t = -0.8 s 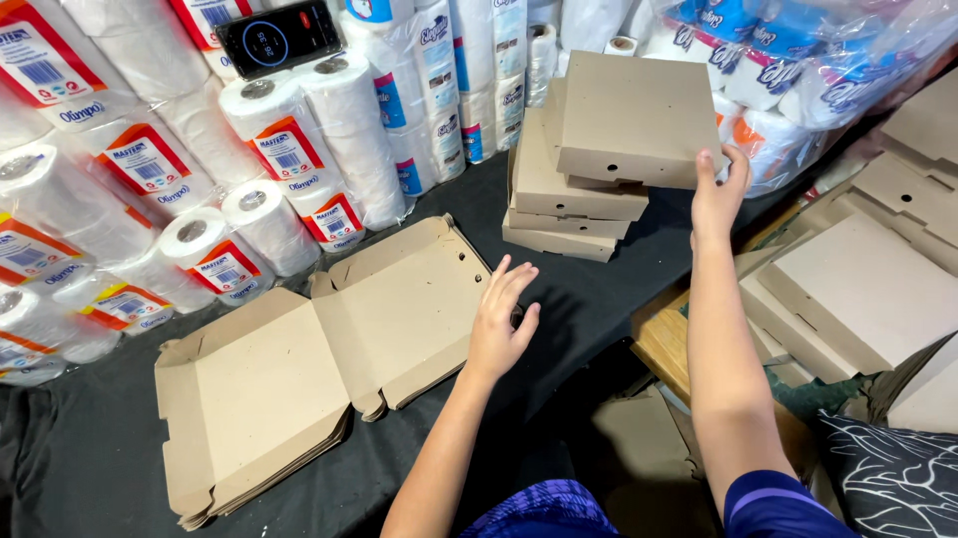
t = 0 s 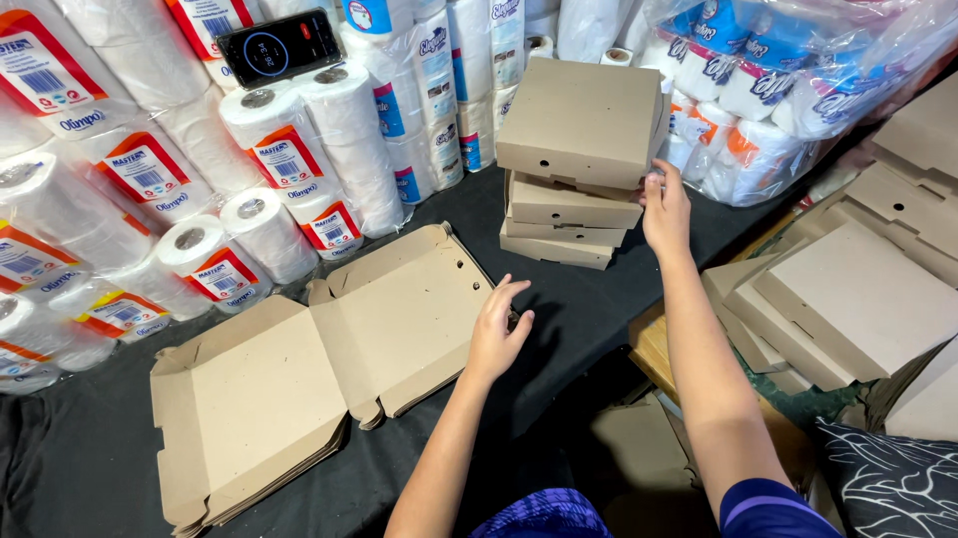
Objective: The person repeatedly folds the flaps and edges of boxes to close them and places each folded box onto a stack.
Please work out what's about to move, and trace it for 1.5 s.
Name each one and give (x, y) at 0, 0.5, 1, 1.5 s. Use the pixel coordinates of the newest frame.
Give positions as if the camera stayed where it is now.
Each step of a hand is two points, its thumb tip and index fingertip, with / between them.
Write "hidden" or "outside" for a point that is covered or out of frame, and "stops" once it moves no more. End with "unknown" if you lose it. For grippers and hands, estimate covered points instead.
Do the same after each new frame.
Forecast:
left hand: (530, 314)/(530, 285) (521, 286)/(514, 257) (526, 180)/(476, 141) (534, 154)/(497, 131)
right hand: (653, 174)/(655, 159) (607, 192)/(669, 144) (642, 169)/(668, 146) (656, 169)/(661, 156)

